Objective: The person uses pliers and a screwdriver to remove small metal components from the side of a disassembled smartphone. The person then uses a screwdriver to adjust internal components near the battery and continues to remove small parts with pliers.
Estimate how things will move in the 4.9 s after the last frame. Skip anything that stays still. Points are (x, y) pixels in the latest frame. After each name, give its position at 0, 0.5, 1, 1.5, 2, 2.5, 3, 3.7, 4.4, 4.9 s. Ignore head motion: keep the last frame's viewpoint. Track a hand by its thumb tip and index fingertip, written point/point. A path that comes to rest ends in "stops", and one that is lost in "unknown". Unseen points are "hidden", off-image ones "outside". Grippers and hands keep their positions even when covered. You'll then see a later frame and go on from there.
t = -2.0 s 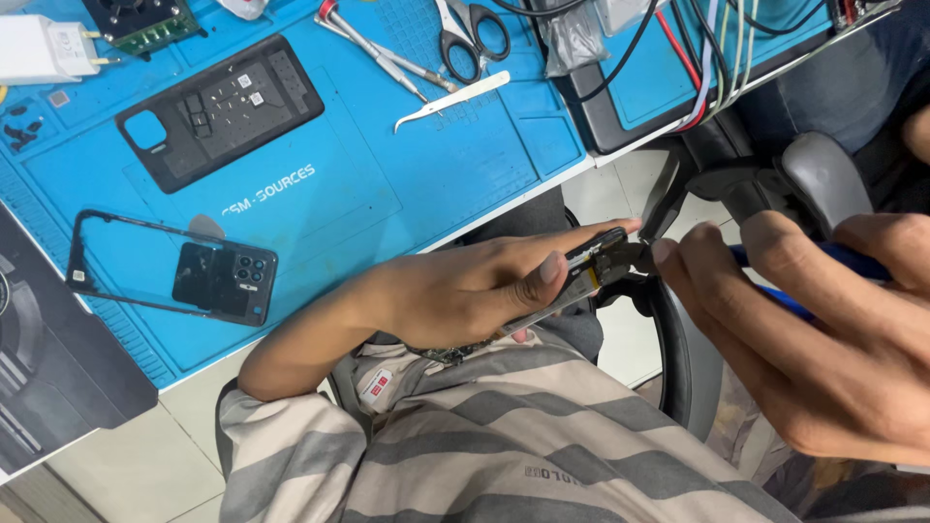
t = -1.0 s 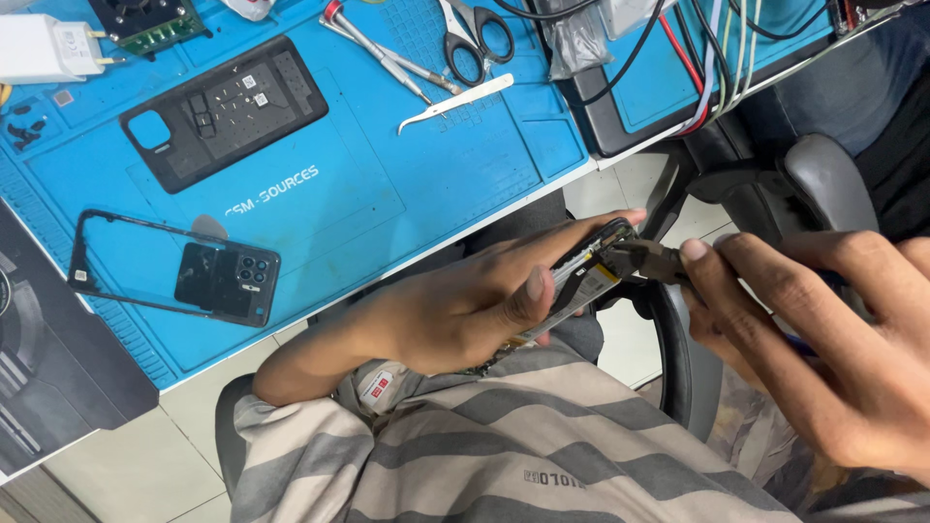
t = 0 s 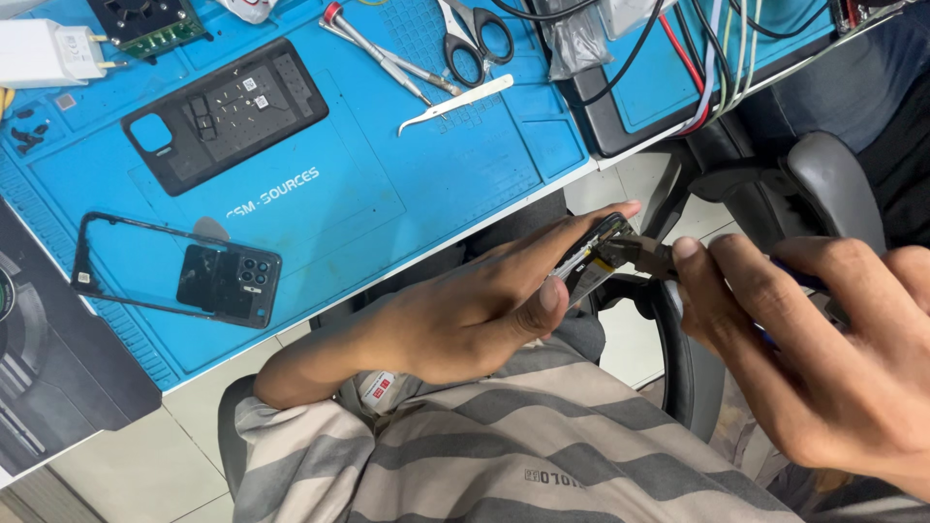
disassembled smartphone: (574, 276) (574, 276) (534, 303) (436, 206) (416, 217) (432, 248) (447, 249) (412, 230) (446, 170) (483, 162)
blue-handled cutting pliers: (676, 261) (669, 259) (734, 295) (547, 146) (507, 127) (518, 152) stops
yellow-handled needle-nose pliers: hidden hidden hidden hidden hidden hidden hidden (520, 374) (596, 207) (580, 207)
left hand: (554, 297)/(616, 206) (555, 297)/(612, 210) (524, 287)/(611, 223) (351, 165)/(429, 64) (340, 187)/(413, 85) (355, 222)/(428, 109) (376, 216)/(446, 112) (337, 215)/(406, 93) (424, 214)/(452, 116) (451, 221)/(489, 124)
right hand: (707, 290)/(685, 239) (712, 285)/(681, 238) (706, 307)/(663, 269) (544, 158)/(542, 108) (516, 171)/(512, 106) (699, 117)/(721, 60) (721, 149)/(744, 106) (538, 358)/(508, 324) (609, 197)/(602, 241) (570, 209)/(612, 258)

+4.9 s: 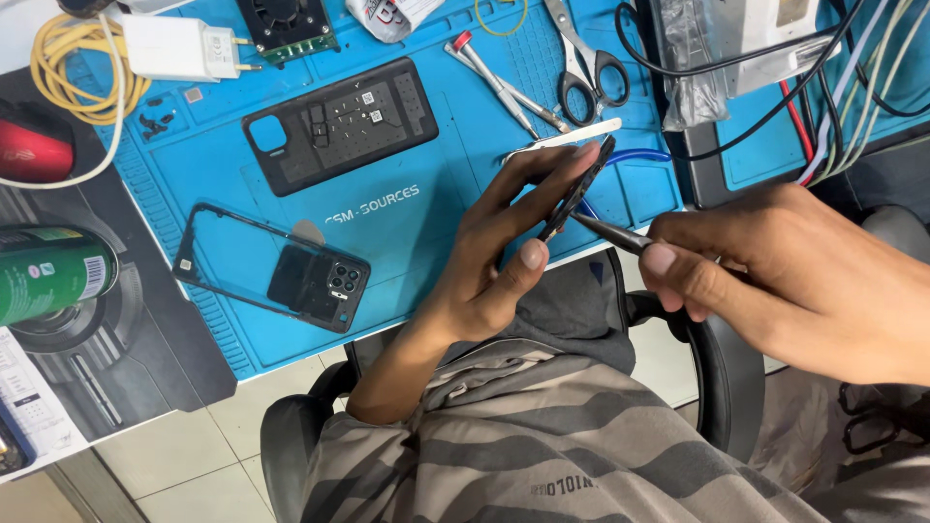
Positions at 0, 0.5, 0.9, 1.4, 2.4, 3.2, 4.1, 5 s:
disassembled smartphone: (573, 198) (575, 199) (584, 208) (589, 206) (606, 205) (603, 219) (598, 207) (477, 214)
yellow-handled needle-nose pliers: (647, 247) (647, 247) (656, 253) (663, 247) (683, 240) (682, 249) (675, 241) (691, 160)
left hand: (539, 251)/(578, 161) (542, 254)/(580, 168) (557, 257)/(591, 175) (564, 252)/(598, 174) (596, 241)/(618, 169) (567, 239)/(630, 190) (586, 245)/(613, 173) (406, 184)/(478, 109)
right hand: (639, 248)/(670, 299) (643, 256)/(677, 298) (657, 263)/(699, 312) (670, 262)/(701, 297) (689, 250)/(727, 270) (698, 256)/(714, 303) (694, 249)/(729, 293) (689, 175)/(729, 163)

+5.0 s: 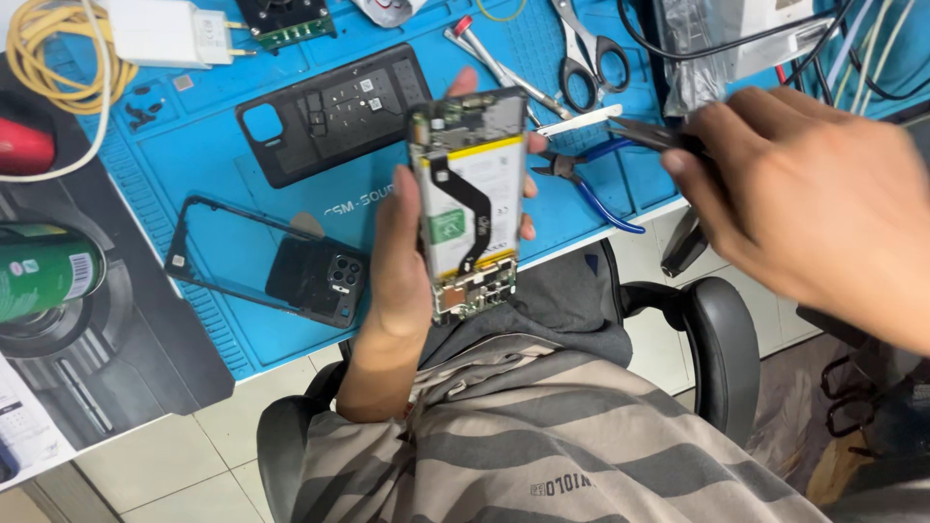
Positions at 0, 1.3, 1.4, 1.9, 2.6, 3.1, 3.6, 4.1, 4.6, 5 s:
disassembled smartphone: (471, 203) (543, 200) (552, 189) (569, 172) (568, 174) (562, 179) (571, 203) (569, 234) stops
yellow-handled needle-nose pliers: (683, 142) (599, 68) stops
curved metal tweezers: (573, 123) (617, 182) (616, 197) (592, 219) (581, 222) (578, 222) (610, 223) (619, 220) (639, 210) (634, 209)
left hand: (398, 174)/(468, 97) (495, 201)/(560, 127) (507, 209)/(560, 129) (542, 226)/(572, 126) (537, 226)/(567, 130) (532, 221)/(564, 133) (540, 227)/(586, 158) (529, 227)/(593, 176) (535, 231)/(600, 182) (537, 224)/(598, 177)
right hand: (680, 158)/(719, 146) (629, 199)/(643, 162) (606, 210)/(636, 179) (582, 242)/(604, 219) (575, 253)/(591, 223) (568, 244)/(596, 232) (592, 238)/(624, 220) (612, 248)/(644, 217) (631, 232)/(643, 208) (630, 229)/(643, 208)

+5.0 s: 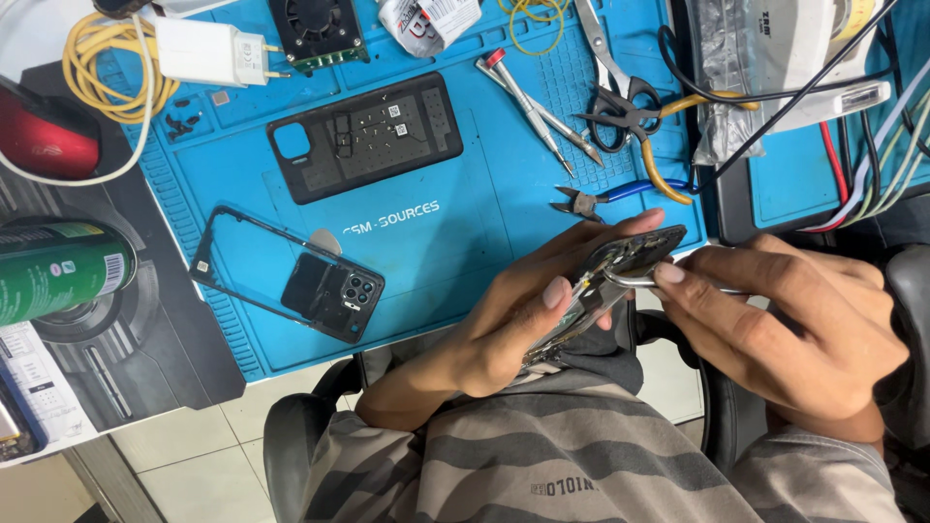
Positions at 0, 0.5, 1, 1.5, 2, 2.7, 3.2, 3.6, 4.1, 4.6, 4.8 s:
disassembled smartphone: (596, 291) (599, 293) (603, 292) (604, 292) (603, 291) (611, 274) (621, 283) (620, 281) (610, 282) (608, 290) (615, 269)
curved metal tweezers: (668, 283) (648, 285) (650, 287) (650, 286) (647, 299) (646, 296) (662, 309) (648, 306) (648, 302) (667, 288) (663, 288)
left hand: (564, 281)/(633, 228) (568, 275)/(634, 224) (568, 279)/(637, 229) (566, 278)/(631, 223) (561, 286)/(625, 226) (574, 296)/(628, 229) (581, 304)/(639, 230) (575, 305)/(632, 232) (569, 299)/(624, 225) stops
right hand: (661, 284)/(678, 269) (654, 286)/(652, 278) (649, 289)/(652, 285) (647, 296)/(654, 293) (635, 310)/(665, 294) (644, 306)/(667, 290) (649, 305)/(684, 299) (641, 305)/(672, 291) (644, 290)/(681, 282) (685, 293)/(694, 266) (667, 284)/(692, 257)

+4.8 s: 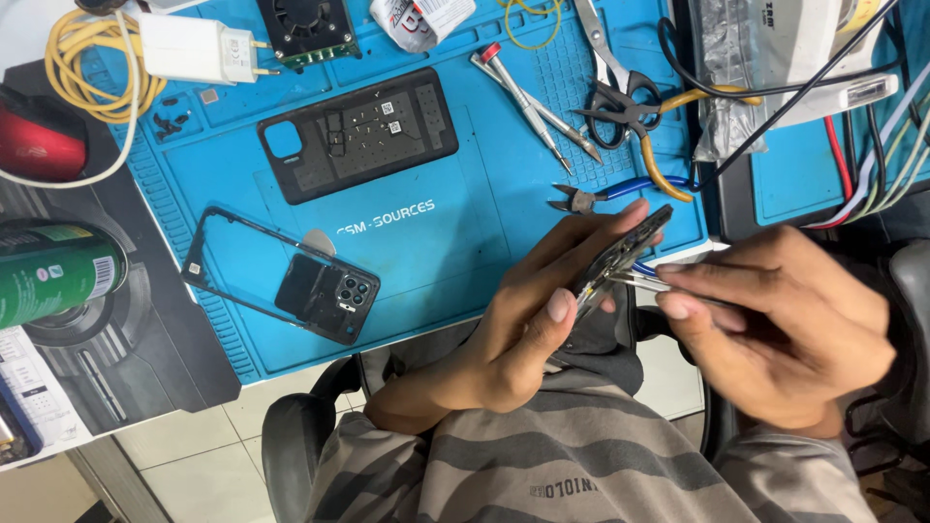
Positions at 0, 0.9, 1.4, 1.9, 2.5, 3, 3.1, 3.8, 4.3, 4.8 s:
disassembled smartphone: (610, 267) (601, 247) (597, 246) (595, 247) (589, 296) (584, 319) (582, 319) stops
curved metal tweezers: (661, 285) (626, 293) (622, 293) (625, 298) (650, 288) (665, 292) (661, 290) (661, 295) stops
left hand: (568, 293)/(625, 217) (569, 300)/(601, 199) (563, 300)/(601, 200) (560, 298)/(594, 204) (563, 296)/(631, 247) (561, 288)/(638, 258) (560, 287)/(638, 257) (556, 290)/(629, 249) (555, 292)/(627, 258) (554, 290)/(627, 263)
right hand: (665, 281)/(690, 253) (631, 305)/(635, 289) (624, 306)/(634, 291) (617, 299)/(639, 288) (646, 287)/(680, 272) (665, 297)/(693, 274) (663, 298)/(692, 278) (649, 297)/(680, 270) (653, 306)/(681, 272) (655, 309)/(686, 275)

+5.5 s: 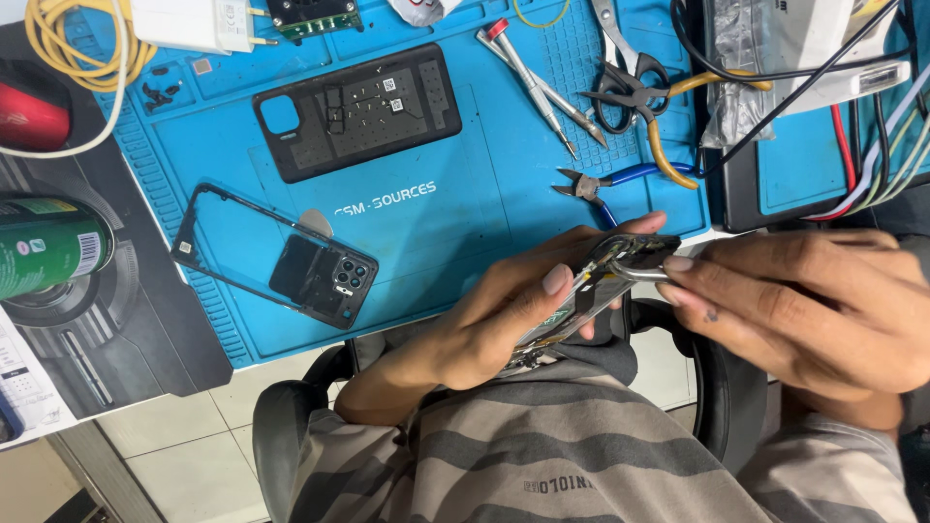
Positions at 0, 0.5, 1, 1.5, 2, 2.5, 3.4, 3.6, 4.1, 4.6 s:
disassembled smartphone: (586, 298) (561, 332) (563, 351) (600, 283) (616, 260) (621, 258) (518, 266) (508, 266) (508, 260) (518, 256)
blue-handled cutting pliers: (610, 189) (610, 189) (610, 189) (610, 189) (610, 189) (610, 189) (610, 189) (610, 189) (615, 208) (673, 199)
curved metal tweezers: (664, 275) (665, 293) (668, 316) (656, 316) (631, 303) (636, 300) (645, 159) (604, 155) (613, 131) (613, 131)
left hand: (564, 270)/(637, 233) (571, 285)/(630, 324) (575, 313)/(619, 358) (554, 307)/(615, 224) (573, 306)/(616, 214) (581, 308)/(622, 215) (462, 241)/(531, 168) (451, 240)/(522, 167) (452, 243)/(524, 169) (471, 250)/(537, 172)
right hand: (676, 288)/(689, 256) (728, 321)/(685, 289) (761, 333)/(687, 312) (659, 296)/(669, 283) (631, 302)/(645, 283) (629, 304)/(647, 281) (628, 156)/(643, 135) (614, 166)/(638, 132) (606, 241)/(616, 177) (689, 215)/(692, 177)

